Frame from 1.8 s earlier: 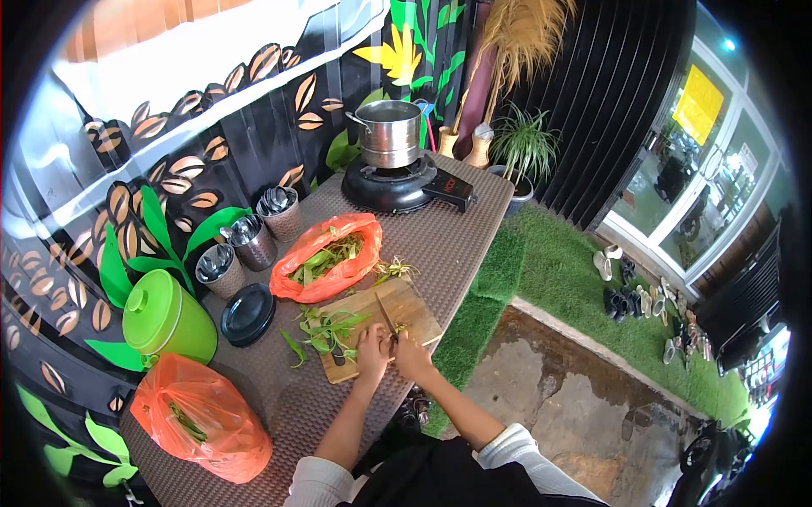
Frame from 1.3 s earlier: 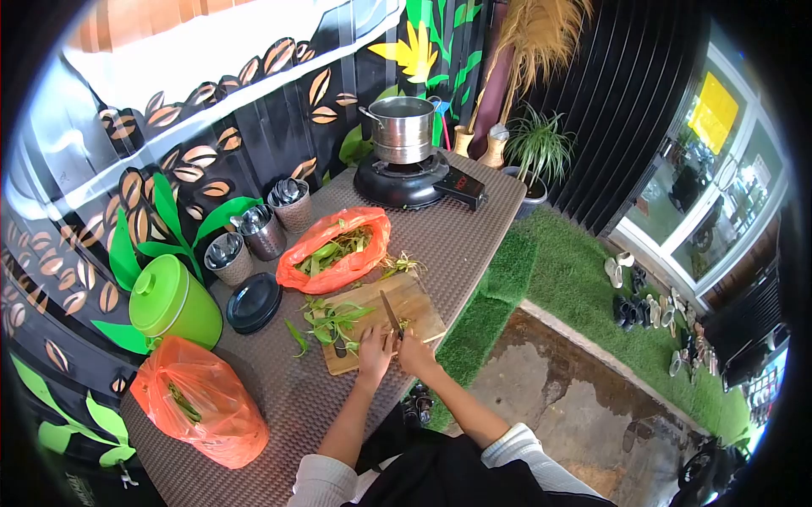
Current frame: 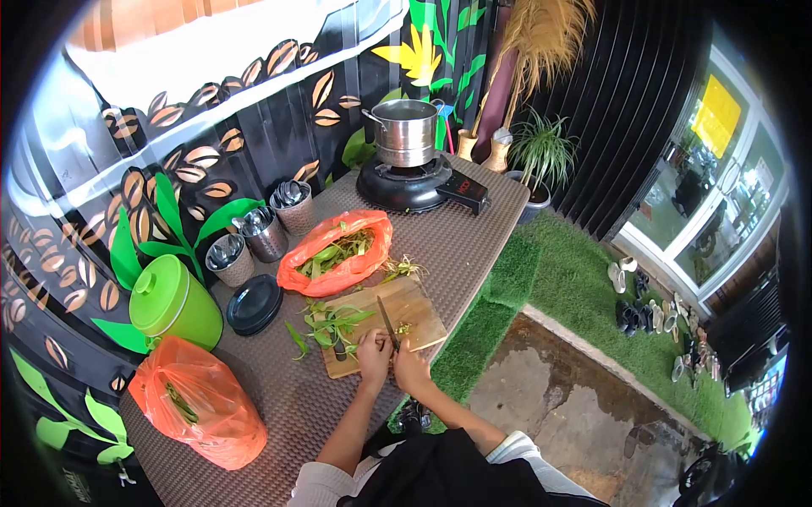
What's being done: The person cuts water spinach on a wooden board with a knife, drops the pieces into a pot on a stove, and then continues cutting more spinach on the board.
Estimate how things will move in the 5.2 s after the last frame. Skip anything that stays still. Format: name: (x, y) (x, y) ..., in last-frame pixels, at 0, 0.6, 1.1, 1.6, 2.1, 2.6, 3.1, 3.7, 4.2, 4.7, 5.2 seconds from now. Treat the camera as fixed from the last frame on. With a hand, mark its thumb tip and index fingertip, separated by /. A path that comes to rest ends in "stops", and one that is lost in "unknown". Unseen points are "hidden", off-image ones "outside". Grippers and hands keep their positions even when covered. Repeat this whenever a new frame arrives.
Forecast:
thin water spinach stem: hidden hidden (355, 346) (378, 332) (386, 331) (387, 338) stops
left hand: (388, 337)/(385, 332) (350, 358)/(356, 349) (364, 349)/(363, 344) (386, 328)/(385, 322) (389, 329)/(388, 326) (391, 333)/(389, 331) (386, 332)/(386, 323) (387, 332)/(383, 328) (386, 334)/(381, 331) (384, 334)/(382, 323) (390, 333)/(386, 332)

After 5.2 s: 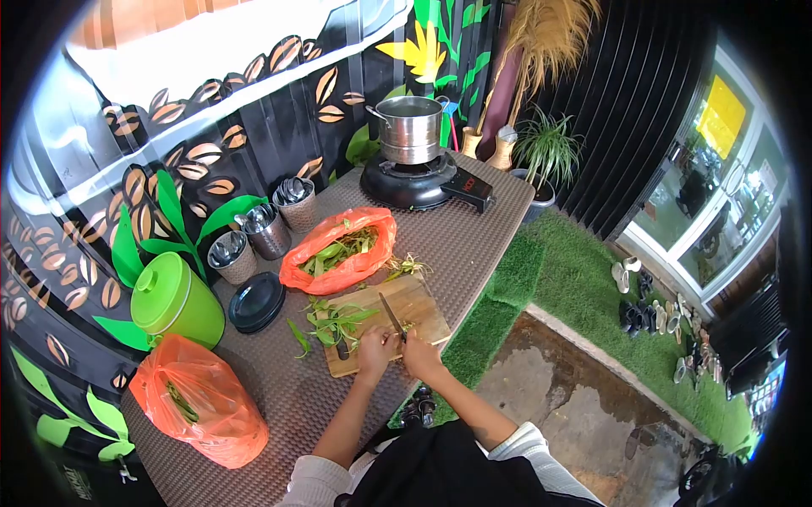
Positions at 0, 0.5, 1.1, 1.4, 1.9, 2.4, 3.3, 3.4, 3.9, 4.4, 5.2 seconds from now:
water spinach stalk: hidden hidden hidden hidden hidden hidden (332, 308) (333, 305) (334, 308) (390, 333) (391, 335)
left hand: (393, 332)/(390, 331) (393, 334)/(389, 333) (391, 337)/(386, 328) (363, 340)/(359, 327) (343, 328)/(336, 321) (332, 321)/(330, 315) (335, 305)/(333, 305) (336, 303)/(335, 303) (329, 305)/(331, 302) (398, 330)/(396, 327) (397, 332)/(395, 328)

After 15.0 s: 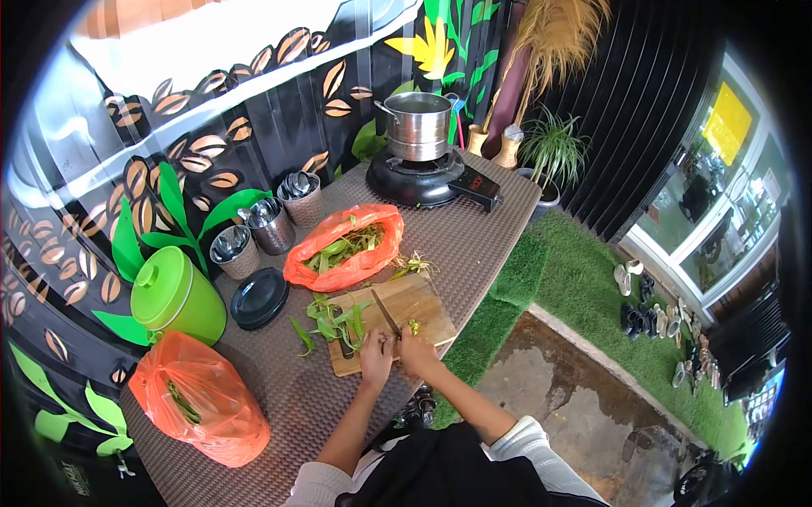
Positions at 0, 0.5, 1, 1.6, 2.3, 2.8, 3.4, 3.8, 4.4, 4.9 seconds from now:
kitchen knife with black handle: (388, 317) (389, 320) (389, 323) (383, 323) (403, 320) stops
leafy water spinach stalk: hidden hidden hidden hidden hidden hidden hidden (335, 301) (364, 317) (391, 337)
left hand: (388, 336)/(385, 331) (390, 338)/(386, 336) (385, 337)/(384, 331) (387, 338)/(383, 332) (388, 337)/(385, 331) (380, 329)/(380, 322) (338, 316)/(330, 316) (330, 298)/(326, 296) (368, 315)/(365, 313) (397, 334)/(392, 330)
right hand: (400, 339)/(408, 332) (402, 343)/(407, 335) (402, 347)/(407, 339) (394, 351)/(403, 344) (412, 342)/(423, 337) (414, 342)/(425, 333) (414, 343)/(425, 337) (415, 340)/(426, 336) (418, 341)/(428, 339) (414, 348)/(424, 348)

